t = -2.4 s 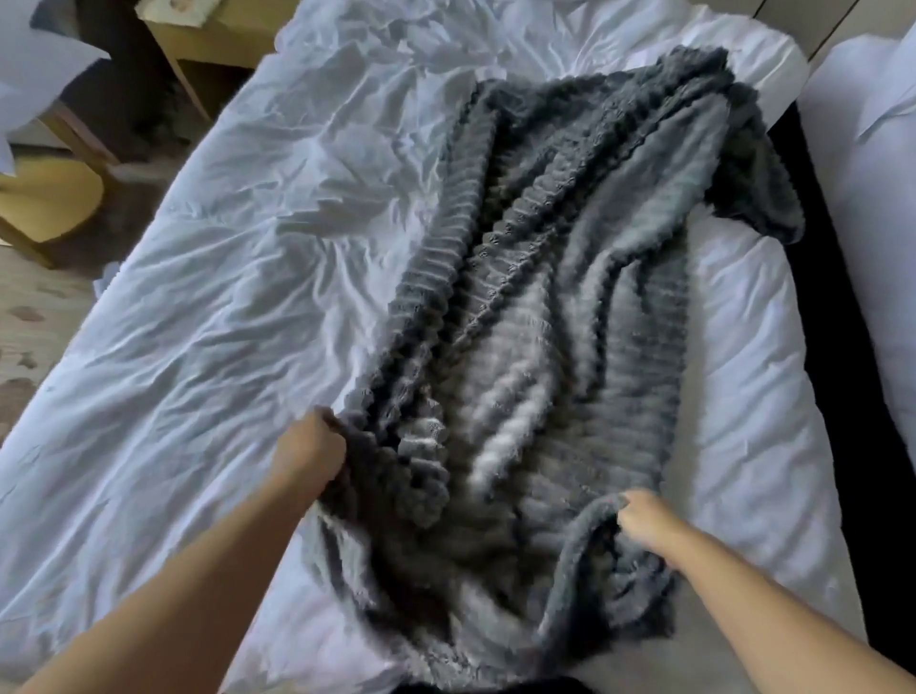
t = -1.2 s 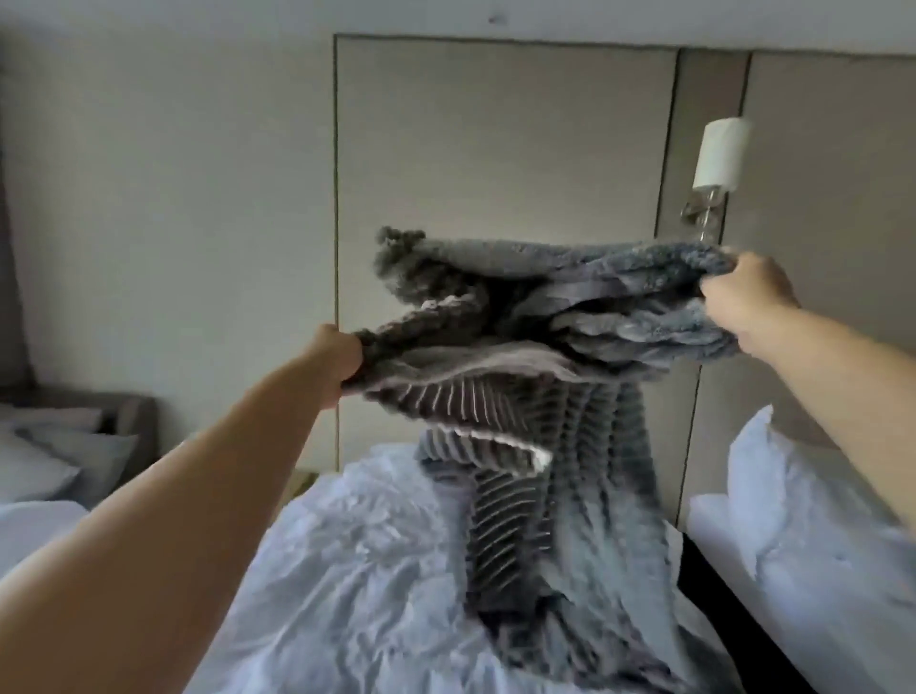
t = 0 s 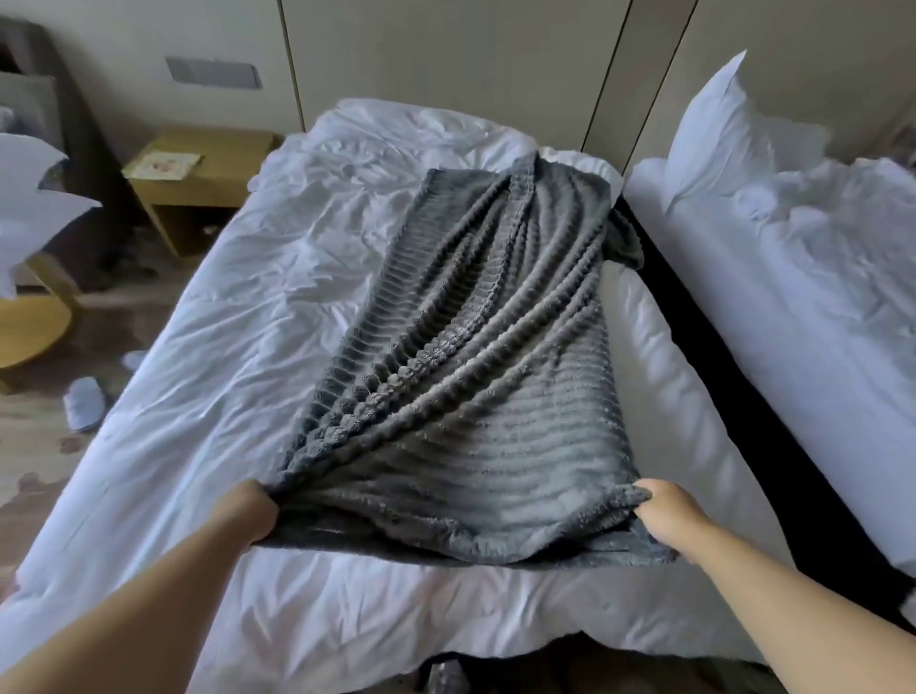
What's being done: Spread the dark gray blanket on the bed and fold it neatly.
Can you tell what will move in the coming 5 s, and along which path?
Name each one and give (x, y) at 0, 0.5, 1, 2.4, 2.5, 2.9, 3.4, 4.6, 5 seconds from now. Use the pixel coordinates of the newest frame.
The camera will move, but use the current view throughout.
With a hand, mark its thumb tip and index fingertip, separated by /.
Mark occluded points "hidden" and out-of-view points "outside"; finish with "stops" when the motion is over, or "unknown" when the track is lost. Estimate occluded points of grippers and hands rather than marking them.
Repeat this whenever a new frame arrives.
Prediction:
dark gray ribbed blanket: (479, 379) (471, 578) (480, 490) (453, 334) (440, 324) (390, 346) (409, 320) (490, 353) (496, 340)
left hand: (260, 507)/(261, 509) outside outside (437, 502)/(419, 501) (409, 481)/(402, 478) (298, 512)/(288, 513) (341, 435)/(347, 446) (330, 464)/(337, 466) (350, 450)/(338, 461)
right hand: (646, 506)/(634, 484) outside outside (435, 396)/(435, 393) (416, 371)/(416, 367) (333, 418)/(338, 418) (347, 429)/(352, 433) (541, 452)/(535, 457) (596, 455)/(592, 456)

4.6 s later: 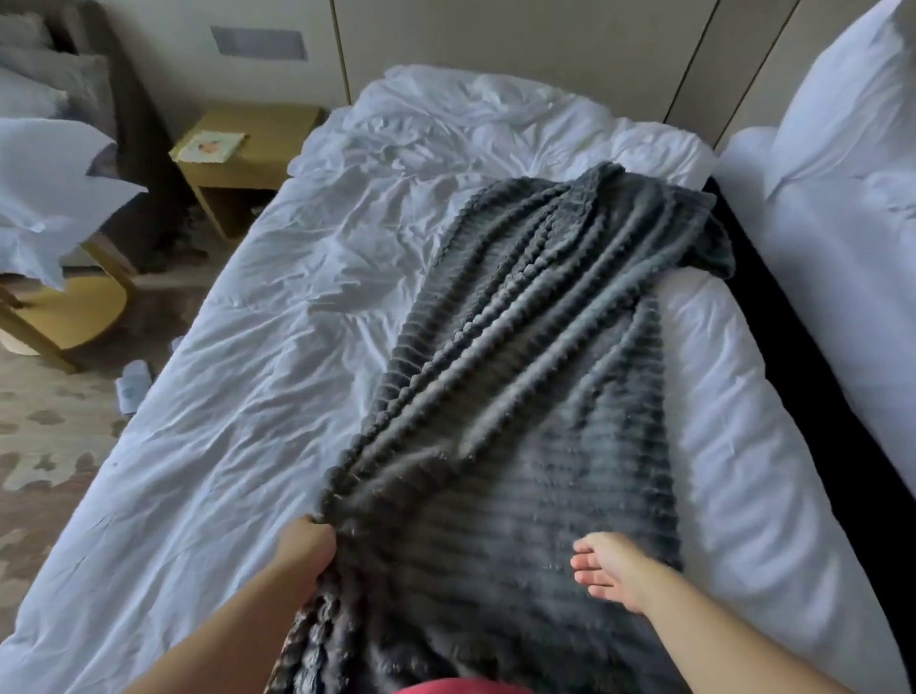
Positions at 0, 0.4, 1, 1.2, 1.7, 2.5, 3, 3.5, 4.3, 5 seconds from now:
dark gray ribbed blanket: (522, 436) (535, 398) (526, 396) (527, 375) (557, 418) (536, 453) (530, 456) (521, 374) (448, 384) (430, 363)
left hand: (324, 542)/(332, 543) (354, 512)/(339, 527) (387, 446)/(378, 452) (388, 416)/(378, 429) (327, 392)/(327, 401) (320, 323)/(312, 315) (307, 515)/(288, 513) (342, 487)/(331, 481) (319, 495)/(310, 497) (289, 500)/(281, 482)
right hand: (581, 552)/(573, 556) (655, 551)/(650, 553) (640, 469)/(648, 486) (654, 442)/(663, 464) (746, 438)/(727, 463) (800, 311)/(813, 309) (655, 578)/(669, 576) (521, 449)/(518, 455) (448, 463)/(440, 463) (419, 387)/(415, 371)

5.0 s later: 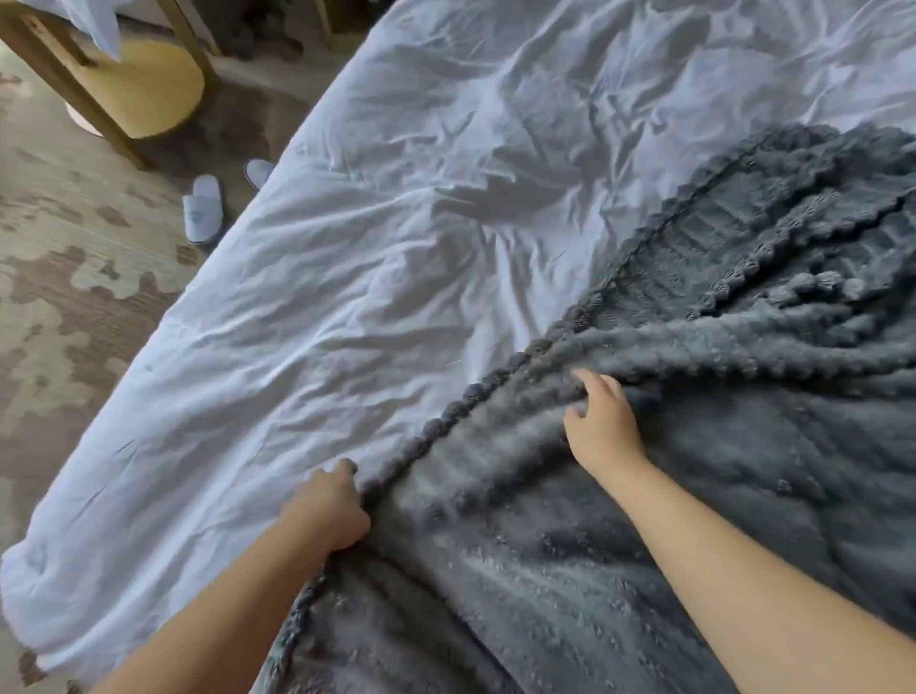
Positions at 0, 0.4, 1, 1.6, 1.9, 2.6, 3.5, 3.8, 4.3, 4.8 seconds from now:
dark gray ribbed blanket: (658, 444) (723, 471) outside outside outside hidden outside outside outside outside
left hand: (358, 514)/(350, 467) (505, 440)/(492, 417) (761, 282)/(749, 305) (455, 693)/outside outside unknown
right hand: (573, 405)/(571, 370) (873, 686)/outside outside outside outside outside outside outside outside outside

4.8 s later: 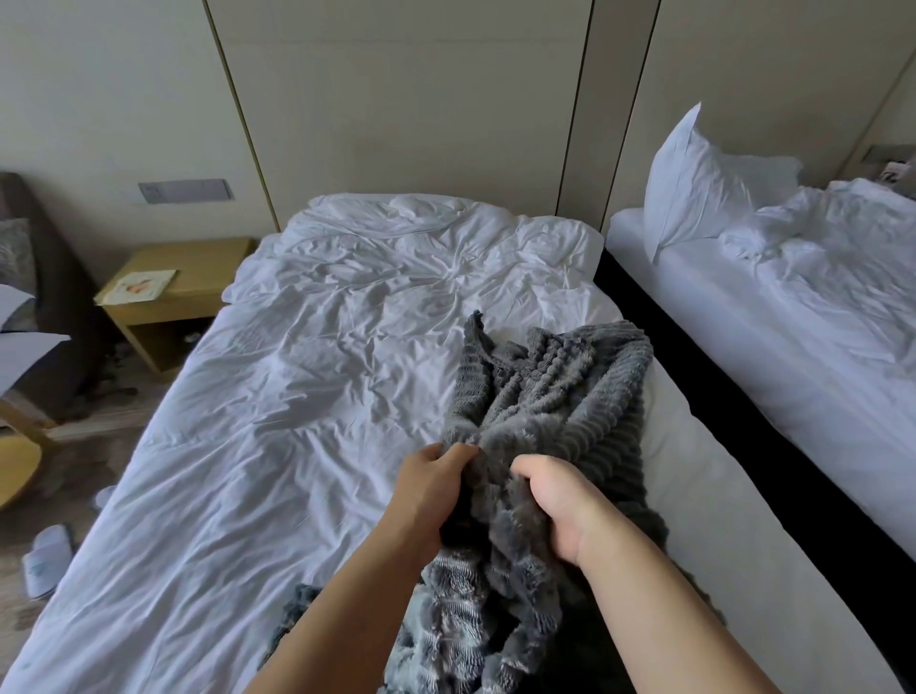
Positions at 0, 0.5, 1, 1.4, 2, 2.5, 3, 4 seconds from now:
dark gray ribbed blanket: (515, 508) (517, 527) (503, 510) (503, 500) (513, 541) (542, 528) (528, 592) (530, 474)
left hand: (473, 446)/(477, 464) (472, 416)/(472, 418) (488, 343)/(497, 377) (459, 381)/(437, 406) (489, 534)/(468, 541) (464, 483)/(457, 551) (492, 600)/(480, 561) (435, 464)/(429, 459)
right hand: (504, 479)/(490, 490) (467, 433)/(477, 455) (488, 342)/(483, 341) (504, 393)/(492, 364) (483, 456)/(479, 464) (435, 572)/(421, 564) (510, 521)/(537, 520) (497, 440)/(505, 411)

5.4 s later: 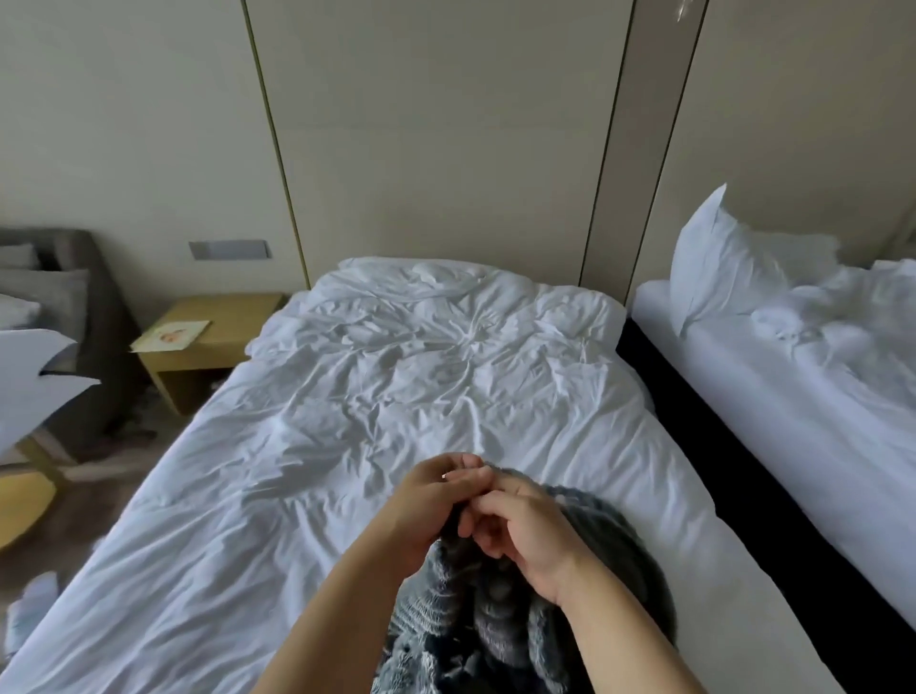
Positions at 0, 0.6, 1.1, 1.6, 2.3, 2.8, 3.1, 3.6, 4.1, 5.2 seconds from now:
dark gray ribbed blanket: (515, 594) (529, 620) (511, 600) (504, 571) (516, 564) (521, 553) (521, 563) (516, 566) (501, 533) (179, 140)
left hand: (496, 472)/(487, 483) (472, 545)/(498, 508) (499, 467)/(493, 477) (494, 433)/(509, 441) (501, 456)/(510, 430) (483, 465)/(512, 425) (485, 460)/(511, 458) (495, 424)/(525, 429) (538, 433)/(529, 415) outside
right hand: (473, 500)/(442, 486) (527, 684)/(518, 679) (525, 453)/(498, 426) (497, 479)/(488, 428) (541, 458)/(525, 460) (536, 432)/(523, 424) (512, 480)/(490, 446) (507, 451)/(508, 438) (483, 395)/(493, 368) outside/(451, 21)

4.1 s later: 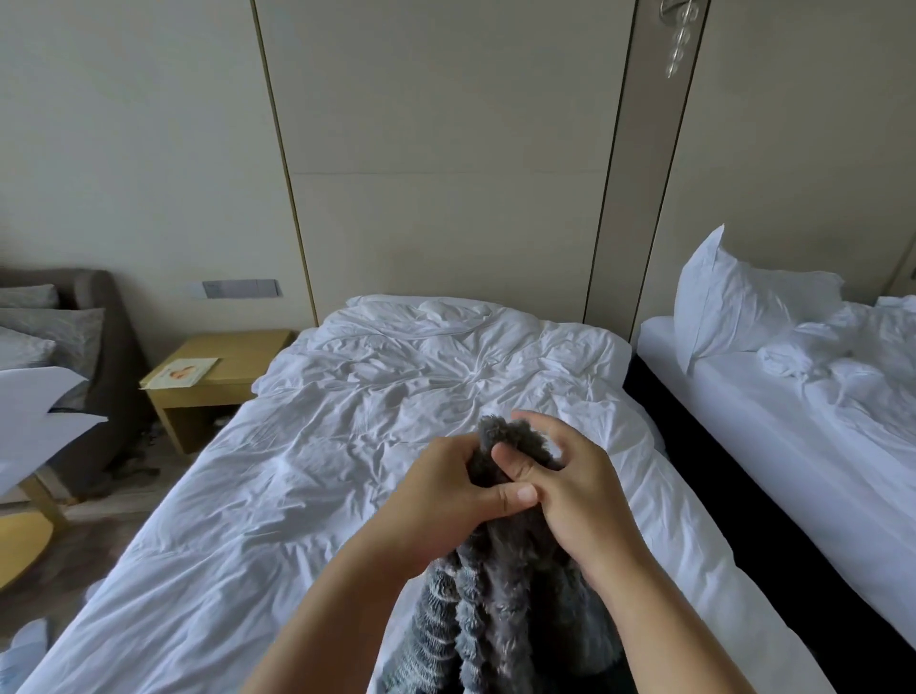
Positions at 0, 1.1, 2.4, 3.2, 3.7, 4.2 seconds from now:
dark gray ribbed blanket: (508, 594) (257, 247) (406, 402) (463, 573) outside (449, 653)
left hand: (544, 488)/(535, 469) outside (248, 211)/(261, 212) (230, 380)/(231, 373) outside (380, 549)/(364, 569)
right hand: (488, 447)/(499, 419) (438, 77)/(457, 102) (588, 382)/(597, 369) (722, 413)/(711, 392) outside (531, 518)/(527, 519)

